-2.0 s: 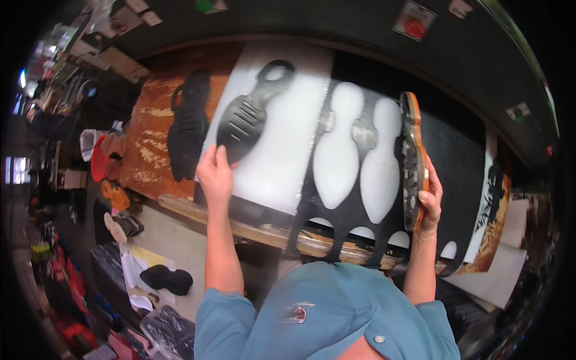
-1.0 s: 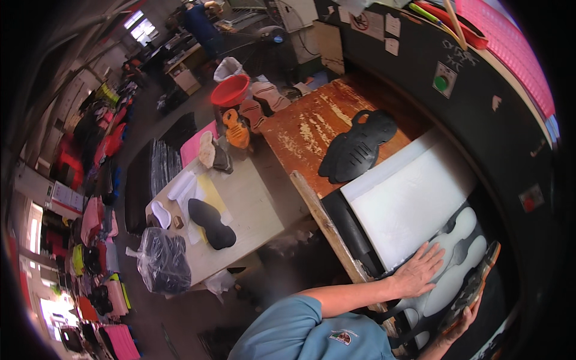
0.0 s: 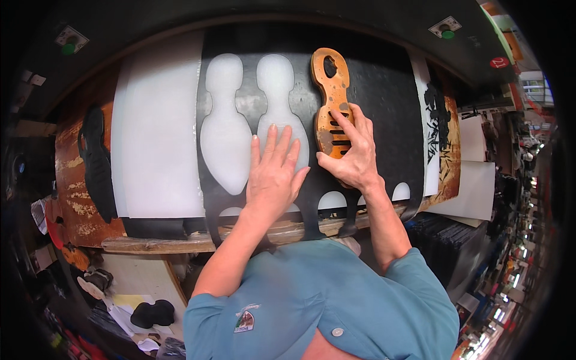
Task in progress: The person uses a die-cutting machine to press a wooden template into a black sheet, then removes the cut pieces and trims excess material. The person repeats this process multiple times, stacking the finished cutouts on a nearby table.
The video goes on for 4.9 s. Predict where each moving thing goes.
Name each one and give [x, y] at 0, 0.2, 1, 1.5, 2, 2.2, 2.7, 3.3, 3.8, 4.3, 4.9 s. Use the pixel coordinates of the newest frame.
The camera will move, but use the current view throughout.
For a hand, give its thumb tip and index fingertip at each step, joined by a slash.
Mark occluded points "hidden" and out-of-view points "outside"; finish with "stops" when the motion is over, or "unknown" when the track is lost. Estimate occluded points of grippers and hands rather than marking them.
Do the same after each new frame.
orange wooden sole-shaped cutting die: [333, 103] [327, 104] [314, 109] [306, 145] [306, 145] [306, 145] [306, 145] [314, 197] [341, 226] [345, 231] [347, 233]
black sheet with sole-shaped holes: [308, 144] [308, 144] [312, 152] [322, 188] [324, 201] [326, 201] [315, 211] [304, 279] stops
worn wooden sliding press table: [265, 229] [265, 229] [278, 219] [295, 210] [307, 224] [308, 227] [294, 250] [288, 330] stops
black slotted sole cutout: hidden hidden hidden hidden hidden hidden hidden hidden [335, 222] [227, 202] [116, 226]
left hand: [303, 171]/[296, 142] [302, 173]/[295, 144] [288, 217]/[287, 219] [274, 205]/[266, 213] [278, 206]/[266, 216] [277, 204]/[265, 214] [286, 236]/[276, 243] [295, 244]/[295, 232] [350, 296]/[342, 266] [234, 286]/[235, 276] [139, 289]/[127, 290]
right hand: [323, 155]/[332, 113] [321, 155]/[327, 115] [320, 160]/[343, 130] [458, 136]/[449, 135] [374, 186]/[374, 187] [374, 185]/[373, 185] [376, 214]/[375, 214] [309, 262]/[319, 231] [350, 282]/[345, 245] [357, 283]/[349, 240] [354, 284]/[348, 239]

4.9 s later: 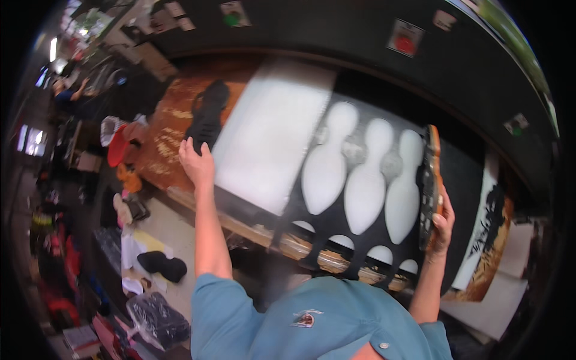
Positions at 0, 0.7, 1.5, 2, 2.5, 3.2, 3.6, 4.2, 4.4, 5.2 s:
orange wooden sole-shaped cutting die: [431, 186] [436, 189] [425, 198] hidden hidden [419, 234] [407, 261] [396, 294] [396, 312] [389, 335]
black sheet with sole-shaped holes: [383, 184] [383, 184] [390, 224] [379, 249] [356, 233] [357, 247] [346, 284] [330, 309] stops
worn wooden sliding press table: [297, 243] [297, 243] [344, 257] [357, 254] [299, 233] [272, 249] [257, 282] [253, 309] stops
black slotted sole cutout: [207, 117] [196, 136] stops
left hand: [200, 144]/[186, 138] [303, 169]/[300, 146] [354, 258]/[355, 261] [361, 254]/[357, 257] [387, 269]/[382, 266] [373, 295]/[368, 289] [359, 327]/[356, 322] [370, 317]/[375, 304] [367, 317]/[372, 304] [337, 332]/[341, 325]
right hand: [437, 214]/[435, 181] [417, 224]/[436, 199] [430, 225]/[449, 208] [456, 259]/[455, 261] [428, 269]/[429, 264] [426, 266]/[436, 256] [397, 273]/[419, 256] [386, 311]/[403, 293] [386, 326]/[401, 304] [386, 348]/[400, 317]

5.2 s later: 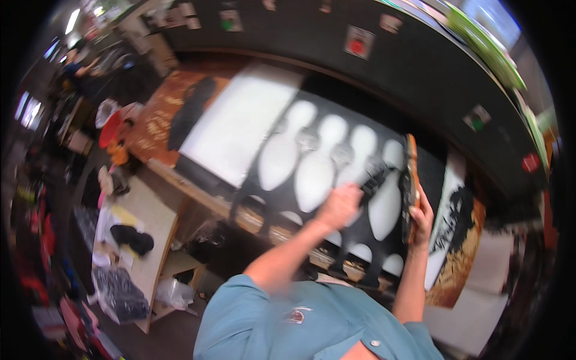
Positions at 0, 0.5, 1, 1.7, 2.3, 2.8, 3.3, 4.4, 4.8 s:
orange wooden sole-shaped cutting die: [410, 187] [411, 187] [409, 185] [427, 193] [419, 187] [415, 199] [393, 241] stops
black sheet with sole-shaped holes: [342, 180] [342, 180] [342, 180] [342, 180] [342, 180] [346, 192] [332, 210] [332, 219] [320, 243]
worn wooden sliding press table: [275, 229] [275, 229] [275, 229] [275, 229] [275, 229] [322, 250] [328, 260] [323, 266] [306, 291]
black slotted sole cutout: [371, 182] [276, 134] [192, 110] [184, 111] [184, 111] [184, 111] hidden hidden hidden
left hand: [356, 192]/[358, 190] [249, 151]/[253, 143] [175, 131]/[168, 127] [304, 175]/[305, 152] [304, 175]/[308, 159] [335, 253]/[333, 255] [329, 241]/[324, 242] [330, 251]/[323, 253] [315, 286]/[311, 289]
right hand: [412, 208]/[414, 182] [414, 210]/[415, 184] [414, 209]/[416, 184] [409, 219]/[427, 194] [397, 218]/[417, 198] [407, 217]/[422, 208] [449, 225]/[449, 227] [408, 270]/[409, 271] [405, 272]/[418, 255]

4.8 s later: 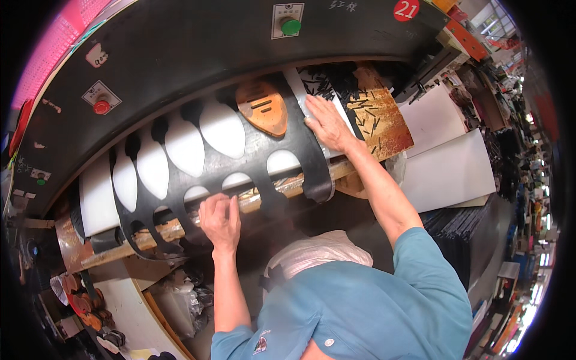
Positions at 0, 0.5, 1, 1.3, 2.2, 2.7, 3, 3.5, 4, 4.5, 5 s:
black sheet with sole-shaped holes: [209, 162] [199, 161] [193, 136] stops
worn wooden sliding press table: [225, 207] [236, 230] [269, 182] stops
pile of black scraps: [331, 87] [339, 94] [326, 98] [321, 101] [329, 98] [340, 107] [352, 113] [354, 113] [365, 110] [390, 111] [386, 111]
left hand: [234, 198]/[230, 203] [233, 222]/[232, 229] [352, 127]/[335, 95] [336, 97]/[309, 73] [347, 102]/[315, 75] [355, 110]/[325, 85] [364, 117]/[337, 89] [356, 122]/[329, 94] [368, 123]/[350, 90] [393, 127]/[384, 94] [360, 121]/[350, 96]
right hand: [307, 121]/[307, 101] [324, 116]/[318, 103] [311, 50]/[311, 38] [307, 65]/[304, 61] [317, 61]/[313, 58] [319, 77]/[311, 74] [333, 91]/[326, 90] [330, 93]/[326, 93] [345, 92]/[343, 92] [382, 95]/[380, 93] [343, 85]/[338, 79]

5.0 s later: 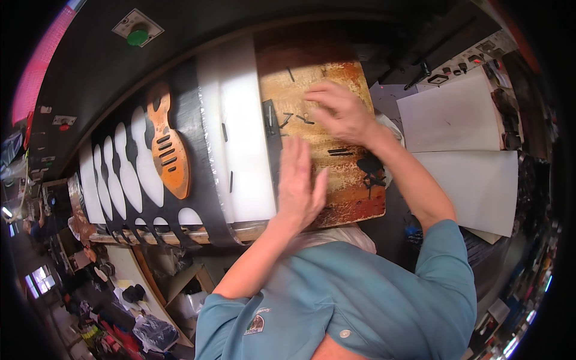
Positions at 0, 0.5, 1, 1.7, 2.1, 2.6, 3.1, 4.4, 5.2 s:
orange wooden sole-shaped cutting die: [167, 144] [167, 144] [167, 144] [167, 144] [167, 144] [158, 135] [151, 155] [211, 156] [217, 151]
black slotted sole cutout: hidden hidden hidden hidden hidden hidden [175, 136] [152, 171] [144, 189]
left hand: [328, 173]/[312, 139] [314, 196]/[297, 168] [342, 181]/[321, 148] [401, 198]/[407, 165] [203, 192]/[199, 173] [167, 143]/[163, 129] [173, 143]/[164, 128] [143, 191]/[150, 181] [131, 211]/[136, 202]
right hand: [316, 110]/[310, 99] [287, 150]/[279, 136] [328, 160]/[322, 142] [412, 139]/[411, 131] [270, 144]/[268, 119] [185, 164]/[185, 123] [183, 169]/[197, 120] [274, 153]/[265, 124] [264, 104]/[271, 90]

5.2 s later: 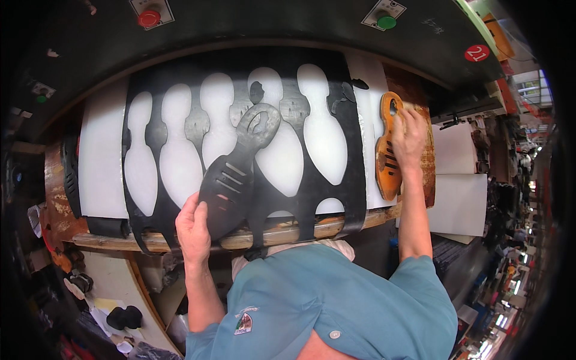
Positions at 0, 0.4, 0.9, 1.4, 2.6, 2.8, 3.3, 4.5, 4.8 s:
black slotted sole cutout: [237, 171] [232, 172] [232, 171] [234, 174] [248, 167] [250, 180] [194, 229] [200, 329] [199, 332]
small black oval offcut: [256, 92] [282, 96] [310, 102] [328, 99] hidden hidden hidden hidden hidden
left hand: [204, 201]/[213, 189] [202, 203]/[207, 193] [199, 201]/[206, 191] [202, 200]/[211, 190] [231, 180]/[236, 169] [233, 216]/[236, 198] [209, 254]/[210, 243] [202, 329]/[204, 320] [200, 331]/[203, 323]
right hand: [396, 120]/[400, 112] [255, 109]/[251, 94] [322, 100]/[322, 92] [349, 89]/[339, 84] [333, 86]/[329, 92] [260, 150]/[254, 158] [222, 237]/[213, 235] [213, 333]/[207, 329] [208, 336]/[203, 333]

